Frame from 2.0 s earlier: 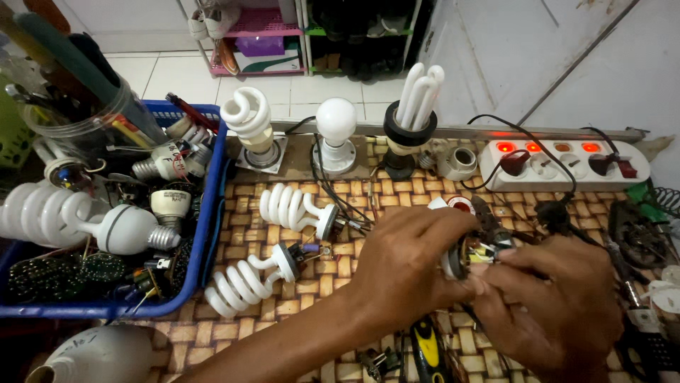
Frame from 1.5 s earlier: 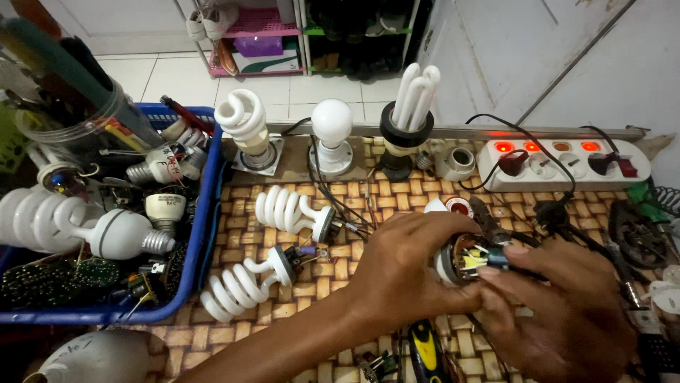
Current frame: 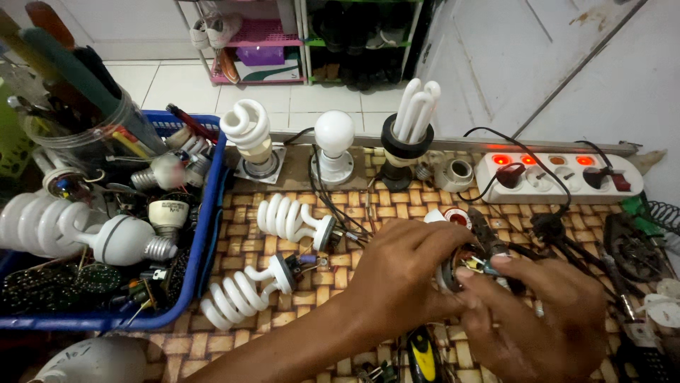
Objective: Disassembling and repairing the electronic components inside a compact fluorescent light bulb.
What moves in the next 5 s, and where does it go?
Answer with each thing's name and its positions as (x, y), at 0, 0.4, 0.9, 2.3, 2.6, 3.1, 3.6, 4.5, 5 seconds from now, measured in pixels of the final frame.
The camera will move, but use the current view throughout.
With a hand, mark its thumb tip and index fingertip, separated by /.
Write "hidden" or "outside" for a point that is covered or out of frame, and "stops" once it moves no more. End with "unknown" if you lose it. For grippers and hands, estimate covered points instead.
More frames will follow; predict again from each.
opened CFL bulb with exposed circuit board: (461, 270) (465, 280) (468, 286) (464, 268) (461, 266) (461, 267) (459, 267) (454, 265) (452, 264)
left hand: (482, 289)/(469, 240) (484, 303)/(492, 255) (486, 317)/(497, 265) (470, 296)/(471, 236) (468, 291)/(461, 233) (465, 278)/(461, 235) (461, 287)/(449, 246) (456, 290)/(438, 255) (468, 287)/(447, 259)
right hand: (478, 296)/(466, 276) (513, 292)/(501, 283) (515, 297)/(520, 262) (468, 291)/(471, 281) (473, 279)/(473, 274) (479, 270)/(479, 263) (490, 305)/(478, 275) (472, 297)/(465, 276) (461, 301)/(455, 279)

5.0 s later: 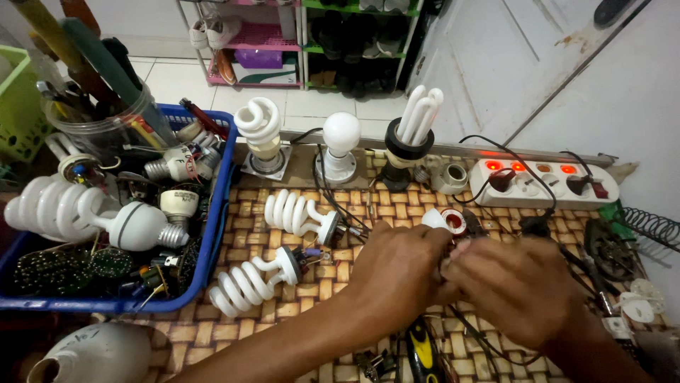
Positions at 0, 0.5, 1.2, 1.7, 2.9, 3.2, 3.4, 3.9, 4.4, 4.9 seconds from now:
opened CFL bulb with exposed circuit board: (448, 260) (450, 264) (453, 264) (453, 263) (447, 260) (445, 258) (450, 261) (451, 260) (448, 258) (441, 246)
left hand: (462, 282)/(443, 255) (455, 283)/(449, 242) (460, 287)/(457, 251) (467, 284)/(449, 252) (452, 274)/(439, 243) (451, 276)/(447, 233) (460, 280)/(448, 246) (463, 280)/(450, 243) (457, 273)/(447, 242) (432, 235)/(426, 226)
right hand: (458, 292)/(452, 271) (470, 256)/(461, 250) (482, 270)/(474, 257) (480, 289)/(473, 262) (461, 253)/(460, 246) (459, 256)/(459, 245) (467, 260)/(462, 252) (471, 272)/(471, 253) (465, 264)/(464, 252) (448, 257)/(449, 246)

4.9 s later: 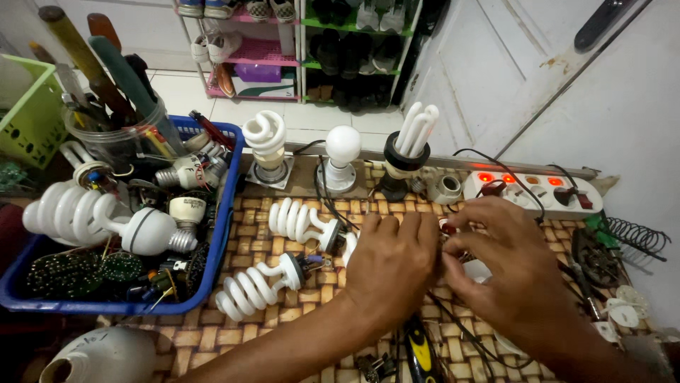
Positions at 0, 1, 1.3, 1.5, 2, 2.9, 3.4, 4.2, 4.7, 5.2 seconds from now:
opened CFL bulb with exposed circuit board: (438, 251) (445, 260) (441, 259) (448, 264) (434, 246) (428, 233) (436, 235) (436, 236) (436, 240) (439, 243)
left hand: (429, 241)/(424, 232) (449, 279)/(442, 242) (446, 268)/(436, 249) (458, 282)/(459, 240) (446, 257)/(451, 228) (435, 246)/(429, 220) (447, 248)/(435, 226) (445, 248)/(429, 221) (435, 251)/(428, 227) (441, 256)/(434, 228)
right hand: (445, 261)/(446, 251) (459, 281)/(461, 265) (454, 260)/(457, 256) (479, 248)/(479, 215) (449, 232)/(446, 222) (456, 234)/(444, 215) (454, 235)/(453, 224) (469, 231)/(452, 223) (458, 227)/(451, 229) (449, 224)/(449, 221)

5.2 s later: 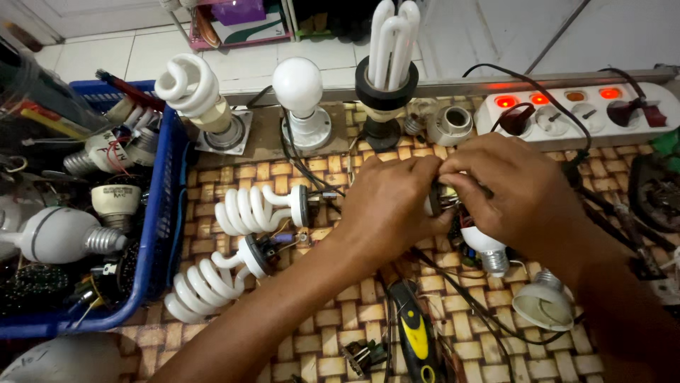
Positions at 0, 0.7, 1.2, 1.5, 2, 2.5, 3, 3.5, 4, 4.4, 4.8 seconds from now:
left hand: (446, 211)/(434, 177) (451, 210)/(448, 167) (444, 208)/(437, 180) (445, 204)/(436, 181) (443, 202)/(430, 176) (438, 207)/(434, 180) (445, 209)/(430, 175) (445, 207)/(434, 170) stops
right hand: (449, 172)/(449, 167) (460, 186)/(451, 169) (454, 185)/(454, 182) (462, 180)/(464, 186) (455, 195)/(454, 186) (450, 185)/(448, 176) (458, 185)/(452, 173) (478, 180)/(456, 169) (455, 181)/(449, 181) (452, 174)/(448, 172) (452, 176)/(453, 173)

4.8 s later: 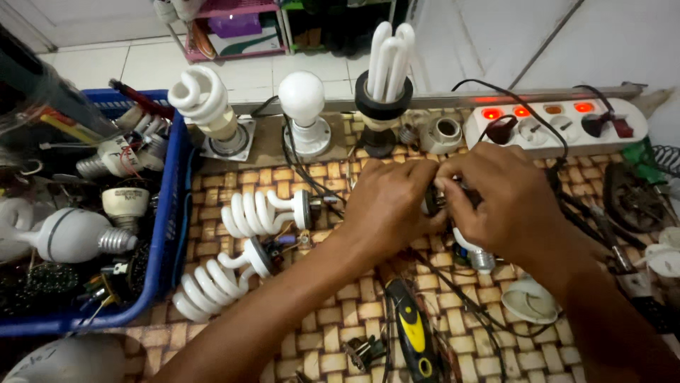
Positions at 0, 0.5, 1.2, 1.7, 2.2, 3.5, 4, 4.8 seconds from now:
opened CFL bulb with exposed circuit board: (435, 198) (442, 191) (454, 200) (461, 206) (448, 193) (439, 190) (433, 187) (434, 191)
dark-handled needle-nose pliers: hidden (505, 218) (505, 218) (516, 228) (586, 185) (484, 194) stops
left hand: (436, 205)/(432, 180) (445, 208)/(433, 180) (460, 221)/(460, 175) (470, 228)/(470, 186) (464, 213)/(449, 172) (448, 202)/(439, 169) (444, 200)/(430, 164) (442, 207)/(433, 174)
right hand: (445, 181)/(446, 178) (531, 143)/(519, 135) (553, 251)/(546, 226) (516, 254)/(532, 243) (579, 193)/(597, 205) (485, 208)/(510, 209) (478, 227)/(508, 222) (485, 219)/(508, 210)

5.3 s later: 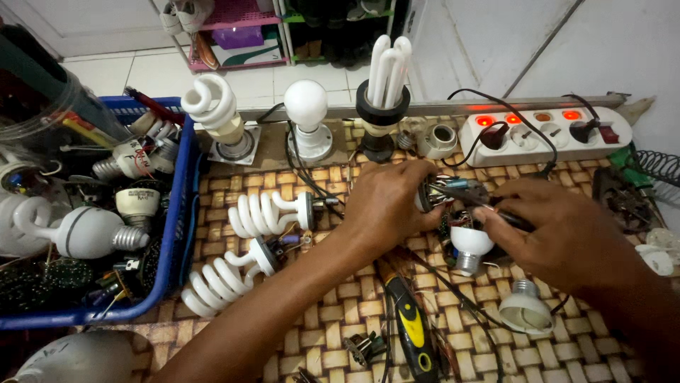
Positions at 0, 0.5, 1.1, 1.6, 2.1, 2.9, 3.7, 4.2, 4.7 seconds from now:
opened CFL bulb with exposed circuit board: (432, 194) (433, 192) (435, 195) (442, 199) (437, 206) (447, 199) stops
dark-handled needle-nose pliers: (480, 199) (480, 195) (481, 199) (472, 185) (447, 183) (491, 209) (488, 210) (490, 212) (493, 219)
left hand: (438, 210)/(428, 177) (440, 208)/(432, 176) (448, 207)/(433, 175) (449, 215)/(439, 178) (443, 216)/(432, 198) (455, 218)/(445, 184) (454, 220)/(447, 185) (455, 221)/(452, 179) (450, 216)/(448, 180)
right hand: (484, 221)/(490, 209) (485, 214)/(502, 205) (485, 218)/(504, 209) (459, 204)/(476, 184) (447, 198)/(454, 186) (503, 229)/(522, 223) (495, 235)/(514, 224) (500, 242)/(525, 235) (500, 242)/(502, 251)

